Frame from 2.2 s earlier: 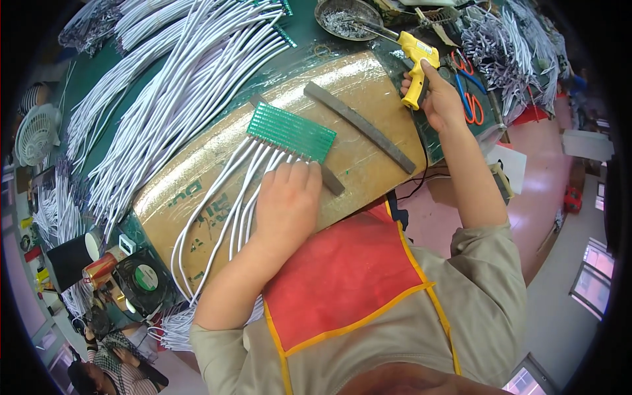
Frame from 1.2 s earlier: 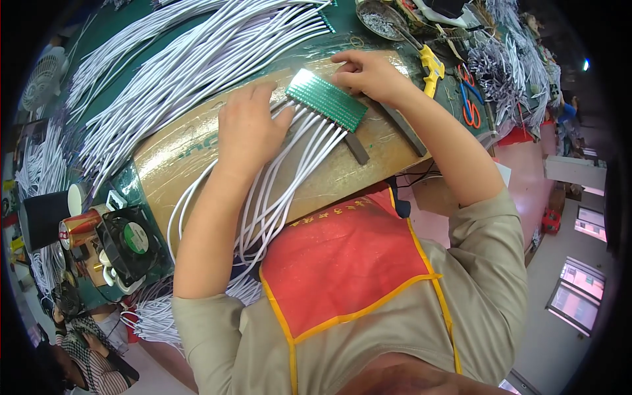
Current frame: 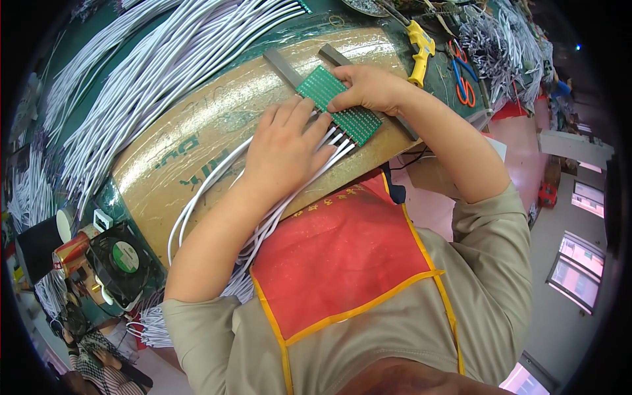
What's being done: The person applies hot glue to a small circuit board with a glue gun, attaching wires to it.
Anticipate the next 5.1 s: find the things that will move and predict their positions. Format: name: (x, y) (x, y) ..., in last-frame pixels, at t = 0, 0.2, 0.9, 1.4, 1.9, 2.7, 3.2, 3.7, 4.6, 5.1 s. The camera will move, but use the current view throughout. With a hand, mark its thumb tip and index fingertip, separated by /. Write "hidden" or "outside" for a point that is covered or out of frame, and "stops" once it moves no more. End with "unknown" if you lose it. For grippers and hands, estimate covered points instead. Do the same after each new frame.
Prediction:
green circuit board panel: (340, 106) (340, 106) (341, 105) (341, 105) (340, 103) (340, 105) (342, 104) (342, 104) (328, 111) (324, 109)
bunch of white wires on a circuit strip: (264, 193) (263, 192) (262, 193) (262, 193) (262, 192) (262, 192) (262, 192) (262, 192) (242, 185) (242, 187)
right hand: (329, 109)/(320, 93) (331, 110)/(321, 92) (334, 109)/(326, 85) (335, 108)/(327, 86) (329, 103)/(324, 89) (318, 99)/(316, 93) (320, 99)/(321, 93) (324, 97)/(327, 89) (314, 105)/(324, 86) (313, 101)/(328, 74)

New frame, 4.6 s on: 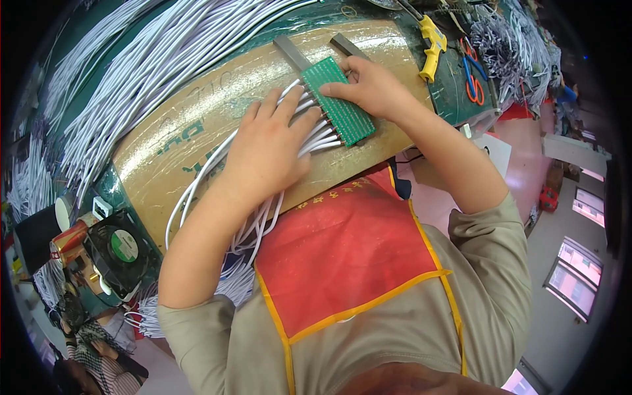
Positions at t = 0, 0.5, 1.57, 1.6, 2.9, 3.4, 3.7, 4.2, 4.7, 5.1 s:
right hand: (324, 94)/(333, 75) (323, 90)/(339, 64) (325, 98)/(337, 86) (325, 98)/(338, 87) (324, 95)/(340, 83) (325, 95)/(340, 82) (326, 95)/(340, 82) (339, 111)/(347, 86) (340, 114)/(349, 94) (341, 113)/(346, 95)

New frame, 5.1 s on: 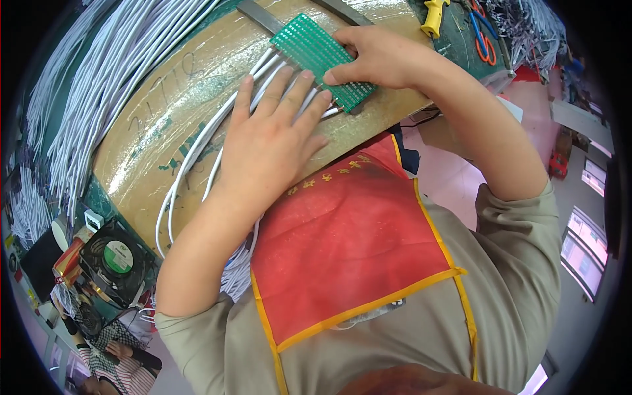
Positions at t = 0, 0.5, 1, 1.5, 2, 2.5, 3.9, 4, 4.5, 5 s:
bunch of white wires on a circuit strip: (231, 150) (231, 150) (227, 158) (225, 155) (229, 152) (231, 150) (227, 154) (226, 153) (235, 169) (250, 161)
left hand: (318, 138)/(326, 93) (318, 136)/(325, 93) (321, 130)/(326, 90) (318, 123)/(330, 95) (316, 134)/(339, 101) (317, 139)/(340, 104) (326, 132)/(335, 99) (326, 130)/(333, 99) (318, 117)/(317, 72) (274, 69)/(269, 49)
right hand: (329, 78)/(334, 57) (330, 79)/(334, 57) (330, 79)/(337, 57) (343, 91)/(348, 82) (342, 98)/(353, 90) (343, 99)/(353, 92) (344, 93)/(352, 86) (344, 93)/(352, 86) (321, 53)/(336, 50) (307, 49)/(334, 45)

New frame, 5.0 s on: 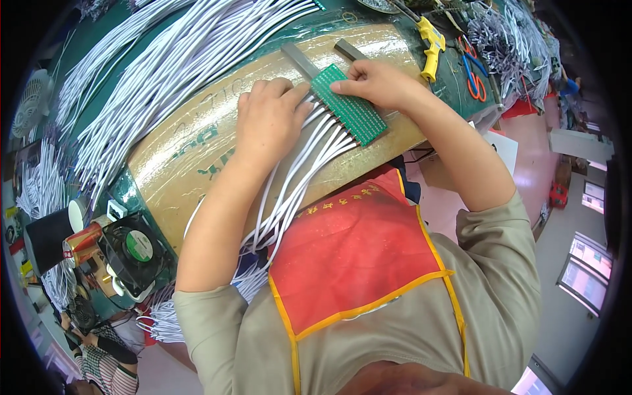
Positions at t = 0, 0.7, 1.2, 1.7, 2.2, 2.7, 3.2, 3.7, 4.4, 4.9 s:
green circuit board panel: (348, 105) (352, 111) (353, 112) (353, 113) (354, 111) (343, 96) (351, 105) (348, 107) (340, 112) (366, 83)
left hand: (306, 106)/(303, 88) (310, 108)/(311, 92) (312, 112)/(314, 90) (308, 108)/(313, 90) (313, 111)/(306, 85) (328, 159)/(297, 90) (340, 164)/(298, 94) (341, 169)/(300, 94) (340, 167)/(293, 94) (329, 161)/(281, 91)
right hand: (332, 92)/(352, 90) (322, 91)/(345, 86) (321, 93)/(339, 85) (321, 91)/(340, 87) (330, 90)/(336, 88) (318, 82)/(319, 80) (329, 101)/(325, 100) (328, 99)/(322, 100) (320, 94)/(310, 103) (347, 75)/(347, 68)

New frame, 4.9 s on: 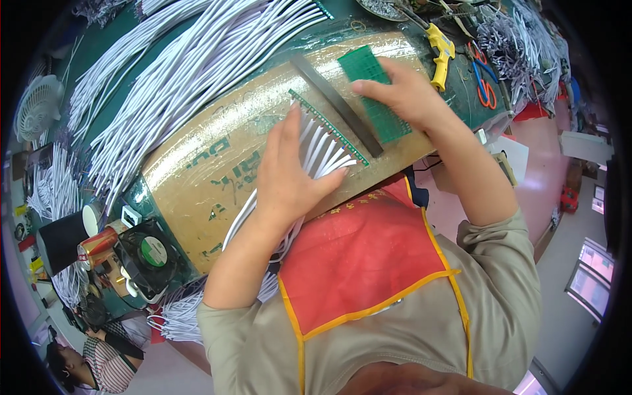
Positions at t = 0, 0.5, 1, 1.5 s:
green circuit board panel: (374, 94) (415, 103) (394, 130) (397, 133)
bunch of white wires on a circuit strip: (278, 192) (126, 219) (47, 229) (107, 170)
left hand: (338, 171)/(290, 103) (92, 218)/(80, 145) unknown
right hand: (355, 86)/(356, 78) (407, 94)/(401, 85) (386, 126)/(381, 110) (390, 130)/(389, 118)

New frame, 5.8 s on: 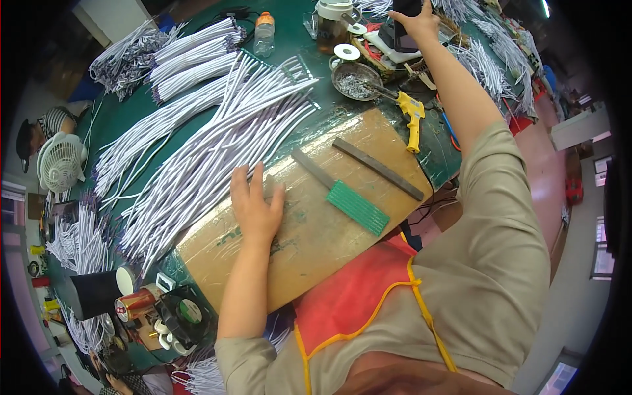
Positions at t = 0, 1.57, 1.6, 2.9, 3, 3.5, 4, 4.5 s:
green circuit board panel: (357, 207) (357, 207) (357, 207) (341, 198) stops
flat dark metal bar: (379, 168) (379, 168) (379, 168) (379, 168) (379, 168) (374, 166) (337, 181) (336, 183)
right hand: (391, 18)/(426, 6) (396, 50)/(427, 24) (394, 56)/(423, 27) (345, 221)/(349, 182) (346, 219)/(350, 181) (379, 176)/(376, 157) (340, 195)/(341, 176) (340, 197)/(339, 174)

